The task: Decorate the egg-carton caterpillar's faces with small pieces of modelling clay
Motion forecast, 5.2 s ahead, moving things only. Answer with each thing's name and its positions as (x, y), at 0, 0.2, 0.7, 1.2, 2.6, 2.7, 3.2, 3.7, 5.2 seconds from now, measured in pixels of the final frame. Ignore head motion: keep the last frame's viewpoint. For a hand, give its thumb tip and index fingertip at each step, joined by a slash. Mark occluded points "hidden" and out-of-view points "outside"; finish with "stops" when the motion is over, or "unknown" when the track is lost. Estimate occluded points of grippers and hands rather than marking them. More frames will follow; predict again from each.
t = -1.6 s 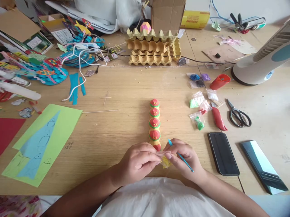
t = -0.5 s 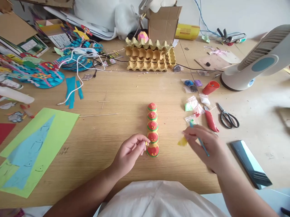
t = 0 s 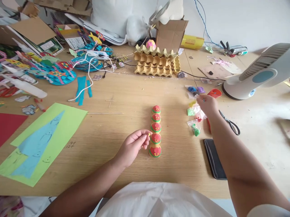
small plastic bag of yellow clay: (191, 111) (192, 103) stops
blue plastic sculpting tool: (205, 109) (206, 101) (178, 140) (169, 150) (174, 147) (175, 148) (173, 150) (171, 153) (171, 150)
small piece of yellow clay: (149, 135) (149, 135) (150, 139) (153, 145) (158, 146) (158, 145) (159, 148) (160, 151) (158, 148)
left hand: (147, 135)/(150, 134) (148, 136)/(151, 134) (149, 138)/(152, 139) (152, 145)/(154, 146) (154, 150)/(158, 147) (153, 148)/(157, 145) (158, 152)/(160, 146) (158, 153)/(160, 150) (156, 149)/(160, 146)

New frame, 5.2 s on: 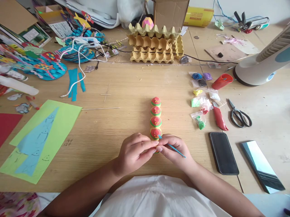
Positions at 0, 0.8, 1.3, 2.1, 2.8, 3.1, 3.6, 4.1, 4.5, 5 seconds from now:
blue plastic sculpting tool: (172, 147) (172, 145) (171, 146) (178, 138) (179, 137) (176, 137) (173, 140) (171, 144) (173, 144) (171, 146)
left hand: (155, 146)/(159, 144) (155, 145)/(158, 142) (154, 145)/(156, 145) (151, 142)/(154, 140) (152, 145)/(151, 145) (152, 144)/(153, 144) (153, 145)/(154, 145) (154, 146)/(156, 147) (155, 146)/(158, 145) (154, 146)/(157, 147)
right hand: (155, 149)/(155, 151) (156, 147)/(155, 148) (156, 146)/(155, 150) (168, 135)/(165, 139) (175, 130)/(174, 143) (170, 131)/(164, 136) (164, 138)/(159, 138) (157, 149)/(155, 147) (158, 145)/(159, 147) (156, 147)/(155, 150)

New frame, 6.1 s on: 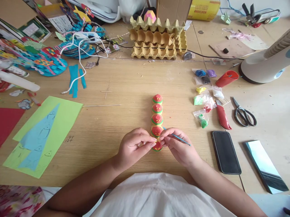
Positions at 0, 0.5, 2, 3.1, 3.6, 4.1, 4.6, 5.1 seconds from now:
blue plastic sculpting tool: (177, 137) (173, 144) (177, 141) (173, 150) (175, 145) stops
left hand: (153, 142)/(156, 143) (156, 144)/(160, 144) (154, 142)/(160, 140) (158, 147)/(159, 146) (154, 144)/(157, 144) (155, 143)/(158, 143) (153, 143)/(157, 144) (156, 145)/(156, 144)
right hand: (165, 137)/(163, 137) (157, 148)/(158, 148) (163, 141)/(161, 143) (158, 148)/(156, 155) (159, 145)/(158, 147) stops

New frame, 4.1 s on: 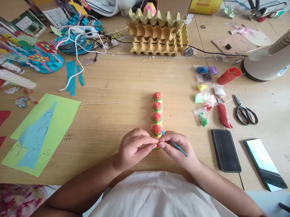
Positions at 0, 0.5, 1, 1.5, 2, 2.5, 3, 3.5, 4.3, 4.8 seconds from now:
blue plastic sculpting tool: (174, 143) (175, 144) (176, 144) (175, 146) (175, 144) (176, 144) (177, 142) (176, 144) (175, 144) (185, 132)
small piece of yellow clay: (158, 143) (158, 143) (157, 142) (157, 142) (156, 142) (157, 142) (158, 141) (158, 142) (158, 142) (167, 127)
left hand: (155, 142)/(158, 142) (153, 142)/(157, 142) (156, 144)/(156, 143) (155, 142)/(156, 143) (153, 140)/(153, 142) (156, 143)/(156, 144) (153, 142)/(155, 143) (155, 143)/(156, 144) (156, 143)/(156, 144) (144, 128)/(150, 125)
right hand: (158, 143)/(157, 146) (158, 144)/(157, 146) (159, 143)/(158, 145) (158, 145)/(156, 146) (159, 144)/(157, 144) (158, 143)/(158, 146) (162, 141)/(159, 142) (158, 144)/(158, 146) (158, 143)/(158, 146) (167, 127)/(168, 130)

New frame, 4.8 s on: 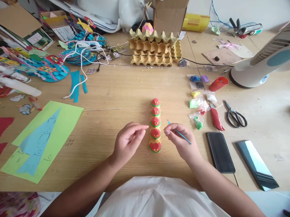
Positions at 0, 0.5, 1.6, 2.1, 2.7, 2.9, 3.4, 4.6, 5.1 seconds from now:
blue plastic sculpting tool: (180, 134) (171, 107) (168, 108) (167, 108) (168, 107) (168, 107) (168, 106) stops
small piece of yellow clay: (164, 130) (160, 104) (156, 105) stops
left hand: (143, 131)/(148, 128) (149, 107)/(151, 100) (153, 105)/(154, 98) stops
right hand: (164, 130)/(165, 133) (160, 103)/(161, 106) (157, 105)/(157, 107) (157, 105)/(156, 107) (156, 105)/(157, 107) (156, 105)/(157, 107) (157, 105)/(159, 106) stops

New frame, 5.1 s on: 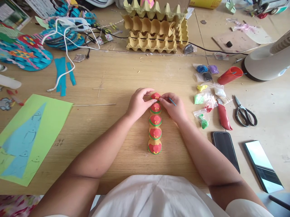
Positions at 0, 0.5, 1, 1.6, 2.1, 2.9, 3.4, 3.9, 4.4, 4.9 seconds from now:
blue plastic sculpting tool: (172, 101) (172, 101) (171, 101) (171, 101) (172, 101) (191, 98) (190, 132) (186, 156) (181, 152) hidden
left hand: (155, 100)/(154, 90) (155, 100)/(154, 91) (155, 100)/(154, 91) (155, 101)/(154, 91) (155, 100)/(154, 91) (146, 88)/(146, 84) (152, 126)/(155, 117) (153, 139)/(154, 128) (150, 139)/(156, 132) (149, 137)/(156, 132)
right hand: (159, 98)/(161, 100) (160, 98)/(161, 100) (160, 98)/(160, 100) (160, 99)/(160, 100) (160, 99)/(161, 100) (180, 84)/(175, 92) (175, 119)/(161, 124) (173, 147)/(155, 143) (173, 150)/(161, 145) (196, 113)/(201, 108)

